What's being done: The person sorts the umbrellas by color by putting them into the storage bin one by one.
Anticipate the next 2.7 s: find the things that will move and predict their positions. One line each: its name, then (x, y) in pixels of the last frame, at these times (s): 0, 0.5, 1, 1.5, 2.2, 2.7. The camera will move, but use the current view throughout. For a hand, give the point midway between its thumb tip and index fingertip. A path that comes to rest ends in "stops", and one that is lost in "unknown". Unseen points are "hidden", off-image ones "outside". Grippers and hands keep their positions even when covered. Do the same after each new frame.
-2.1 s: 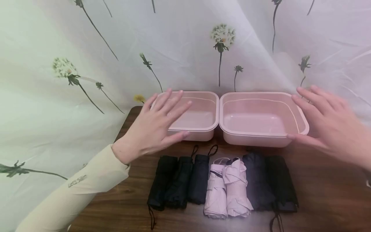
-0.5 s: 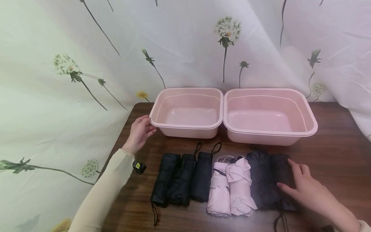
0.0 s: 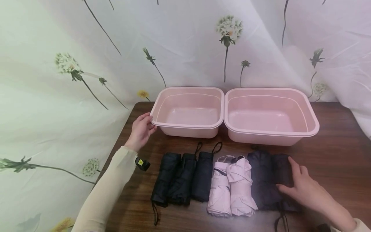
compact black folded umbrella: (285, 180) (286, 181) (288, 182) (287, 183) (283, 169) (274, 139)
right hand: (276, 170) (279, 169) (281, 171) (280, 171) (279, 159) (270, 134)

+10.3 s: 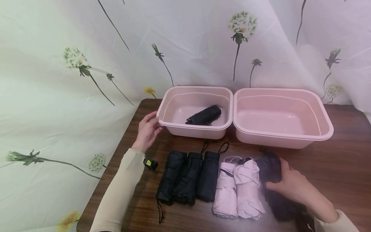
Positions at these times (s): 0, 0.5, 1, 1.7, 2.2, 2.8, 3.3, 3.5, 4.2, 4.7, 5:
loosely folded black umbrella: (277, 184) (278, 185) (287, 176) (297, 147) (294, 123) (277, 101) (252, 92) (241, 92) (225, 98) (217, 110) (217, 110)
right hand: (266, 170) (266, 169) (274, 161) (285, 134) (284, 114) (269, 91) (246, 81) (235, 82) (219, 89) (227, 91) (232, 92)

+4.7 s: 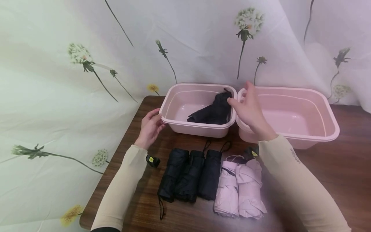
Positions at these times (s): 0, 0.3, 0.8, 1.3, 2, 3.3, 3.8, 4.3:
right hand: (231, 90) (236, 91) (246, 94) (249, 120) (252, 155) (242, 173) (244, 173) (246, 174)

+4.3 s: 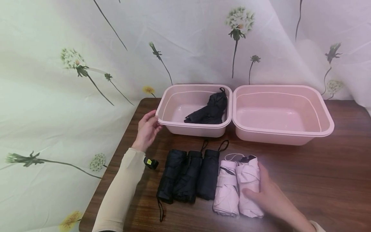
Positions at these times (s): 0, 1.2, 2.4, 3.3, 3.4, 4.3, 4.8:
bulky pink folded umbrella: (250, 186) (260, 169) (280, 131) (288, 104) (288, 102) (273, 99) (267, 99)
right hand: (243, 173) (258, 158) (271, 129) (280, 101) (280, 100) (268, 97) (260, 98)

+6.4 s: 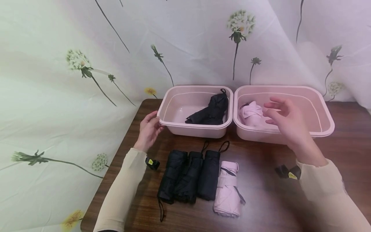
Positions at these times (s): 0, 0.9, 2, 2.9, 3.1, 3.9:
slim pink folded umbrella: (227, 189) (227, 189) (228, 189) (235, 185) stops
right hand: (260, 104) (237, 142) (216, 174) (226, 174) (225, 173) (222, 174)

